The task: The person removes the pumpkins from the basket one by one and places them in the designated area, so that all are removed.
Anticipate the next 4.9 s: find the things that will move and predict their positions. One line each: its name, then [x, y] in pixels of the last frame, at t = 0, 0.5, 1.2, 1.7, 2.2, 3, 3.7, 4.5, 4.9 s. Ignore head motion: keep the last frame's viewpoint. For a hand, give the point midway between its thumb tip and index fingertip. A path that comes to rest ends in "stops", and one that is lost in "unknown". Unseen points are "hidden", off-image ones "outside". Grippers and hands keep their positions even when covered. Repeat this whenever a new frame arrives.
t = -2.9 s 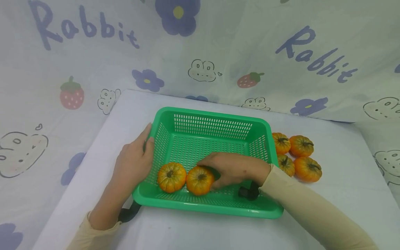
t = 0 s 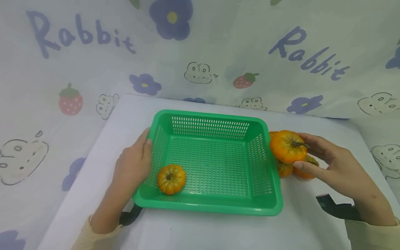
small orange pumpkin: [288, 147] [321, 139] [328, 140] [325, 141] [322, 144] stops
right hand: [294, 150] [325, 141] [337, 142] [335, 145] [331, 148] [331, 150] [331, 149] [335, 149] [340, 140]

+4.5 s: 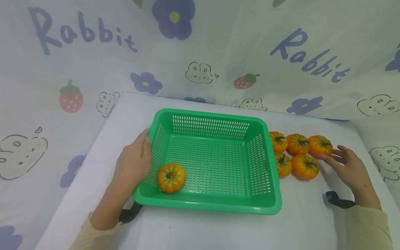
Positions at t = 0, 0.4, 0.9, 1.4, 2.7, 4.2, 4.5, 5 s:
right hand: [334, 150] [339, 141] [299, 130] [234, 139] [171, 178] [173, 173] stops

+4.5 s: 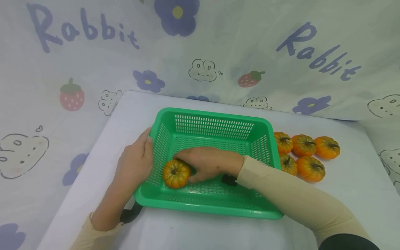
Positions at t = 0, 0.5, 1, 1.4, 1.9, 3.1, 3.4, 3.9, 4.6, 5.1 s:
small orange pumpkin: [176, 174] [177, 172] [177, 169] [179, 160] [184, 155] [259, 154] [297, 155] [341, 158] [345, 168] [339, 170]
right hand: [175, 172] [176, 170] [176, 166] [179, 159] [184, 154] [263, 156] [303, 160] [347, 161] [356, 173] [349, 174]

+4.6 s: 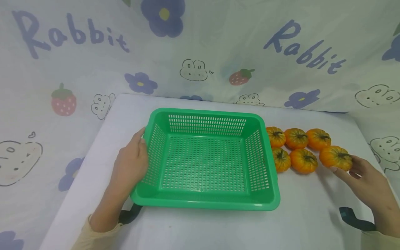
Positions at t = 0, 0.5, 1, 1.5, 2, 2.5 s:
small orange pumpkin: [336, 159] [330, 161] stops
right hand: [346, 163] [340, 165] [337, 165] [336, 166] stops

